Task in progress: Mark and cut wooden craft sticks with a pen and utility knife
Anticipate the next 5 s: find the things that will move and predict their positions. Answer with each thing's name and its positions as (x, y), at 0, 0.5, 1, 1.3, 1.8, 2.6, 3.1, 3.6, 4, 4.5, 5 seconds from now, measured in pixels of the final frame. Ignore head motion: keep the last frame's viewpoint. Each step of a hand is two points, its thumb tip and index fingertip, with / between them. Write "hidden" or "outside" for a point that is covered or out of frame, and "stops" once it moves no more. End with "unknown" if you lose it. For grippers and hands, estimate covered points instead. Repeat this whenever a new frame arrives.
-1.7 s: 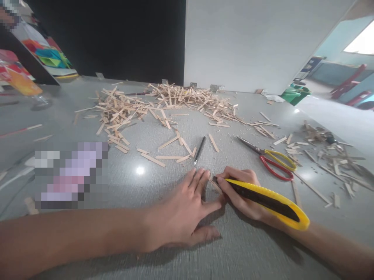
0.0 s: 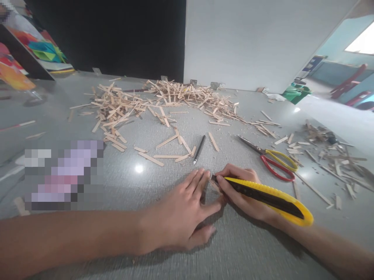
yellow utility knife: (266, 198) (268, 199) (267, 200) (268, 199) (271, 207) (264, 197) (265, 198) (264, 193) (265, 195) (263, 193) (262, 193)
left hand: (214, 230)/(226, 195) (215, 231)/(227, 196) (214, 225)/(227, 196) (213, 221)/(227, 194) (214, 227)/(228, 192) (214, 224)/(221, 194) (213, 224)/(222, 194) (210, 223)/(223, 194) stops
right hand: (217, 179)/(221, 187) (217, 178)/(220, 189) (215, 179)/(226, 192) (217, 179)/(228, 194) (219, 182)/(225, 194) (215, 180)/(220, 188) (215, 179)/(220, 190) (214, 179)/(224, 192) (215, 180)/(226, 194) (216, 177)/(223, 189) (215, 178)/(221, 189)

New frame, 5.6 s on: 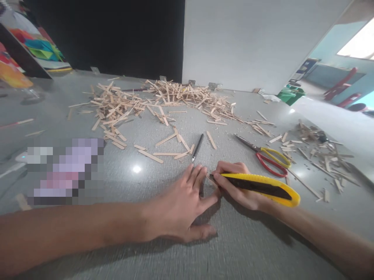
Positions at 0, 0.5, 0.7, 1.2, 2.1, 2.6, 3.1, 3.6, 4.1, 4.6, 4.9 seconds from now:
yellow utility knife: (257, 187) (265, 188) (273, 188) (300, 203) (268, 183) (264, 170) (226, 184) stops
notched wooden craft stick: (212, 183) (216, 180) (213, 168) (213, 172) (214, 125) (217, 147) (204, 183) stops
left hand: (217, 234)/(222, 189) (210, 213)/(226, 184) (215, 187)/(207, 156) (229, 192)/(218, 194) (213, 139)/(211, 146) (207, 146)/(203, 167) (192, 179)/(187, 190) stops
right hand: (212, 175)/(222, 187) (220, 167)/(226, 181) (225, 165)/(221, 170) (225, 171)/(217, 177) (252, 151)/(250, 135) (256, 176)/(237, 157) (226, 186)/(226, 194) (225, 185)/(220, 187) stops

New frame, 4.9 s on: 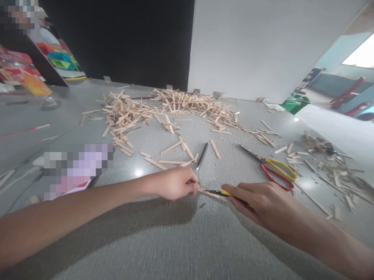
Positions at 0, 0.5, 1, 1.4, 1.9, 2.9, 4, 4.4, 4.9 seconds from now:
yellow utility knife: (230, 194) (230, 195) (229, 194) (226, 194) (224, 193) (248, 172) (271, 194) (269, 200) (264, 205)
notched wooden craft stick: (207, 193) (207, 193) (208, 194) (209, 194) (208, 194) (213, 150) (219, 177) (215, 180) (211, 180)
left hand: (199, 190)/(191, 198) (200, 190)/(191, 198) (200, 190)/(191, 198) (200, 189)/(191, 198) (203, 190)/(191, 198) (204, 158)/(210, 144) (210, 219)/(221, 172) (207, 212)/(218, 172) (202, 210)/(212, 171)
right hand: (230, 198)/(226, 200) (230, 198)/(226, 201) (230, 197)/(224, 197) (226, 199)/(231, 201) (234, 195)/(231, 200) (249, 177)/(246, 176) (268, 211)/(250, 185) (273, 216)/(251, 188) (270, 220)/(248, 189)

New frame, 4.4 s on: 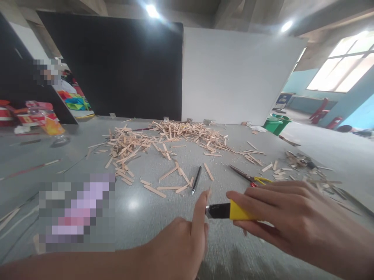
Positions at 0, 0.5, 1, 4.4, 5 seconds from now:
yellow utility knife: (241, 212) (238, 216) (242, 199) hidden hidden
notched wooden craft stick: (207, 201) (204, 201) (211, 179) (198, 189) (198, 190)
left hand: (203, 233)/(210, 194) (198, 232)/(205, 192) (198, 196)/(199, 209) (203, 199)/(199, 183) (195, 210)/(202, 186)
right hand: (241, 222)/(231, 204) (239, 226)/(229, 205) (249, 211)/(235, 185) unknown

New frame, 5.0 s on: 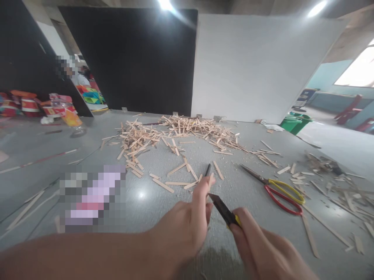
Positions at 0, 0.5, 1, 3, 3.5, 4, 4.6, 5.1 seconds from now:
yellow utility knife: hidden (239, 225) (231, 223) hidden (280, 184) (257, 186) (254, 190) (269, 182)
notched wooden craft stick: (209, 188) (212, 197) (209, 195) (229, 220) (216, 202) (218, 197) (220, 237) (217, 229)
left hand: (205, 210)/(213, 185) (207, 217)/(212, 188) (206, 218)/(211, 188) (253, 248)/(236, 232) (236, 210)/(227, 201) (213, 206)/(213, 214) (210, 266)/(222, 259) (203, 250)/(215, 248)

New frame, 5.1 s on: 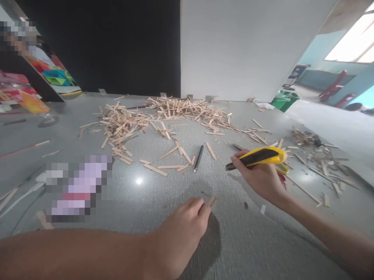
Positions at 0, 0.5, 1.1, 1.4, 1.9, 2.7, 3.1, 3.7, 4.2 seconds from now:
yellow utility knife: (259, 157) (259, 182) (262, 196) (254, 198) (249, 197) stops
notched wooden craft stick: (210, 204) (208, 182) (215, 187) (219, 195) (212, 213) hidden hidden hidden (212, 200)
left hand: (197, 223)/(209, 219) (203, 188)/(206, 193) (207, 194)/(212, 195) (213, 205)/(221, 201) (212, 202)/(216, 211) (211, 209)/(211, 216) (209, 209)/(212, 210) (206, 206)/(212, 214) (198, 191)/(202, 196)
right hand: (234, 157)/(234, 162) (227, 171)/(224, 171) (225, 180)/(222, 177) (222, 182)/(221, 181) (220, 188)/(216, 186) (216, 188)/(213, 188) (216, 192)/(213, 191) (214, 193)/(212, 192) (216, 191)/(212, 189)

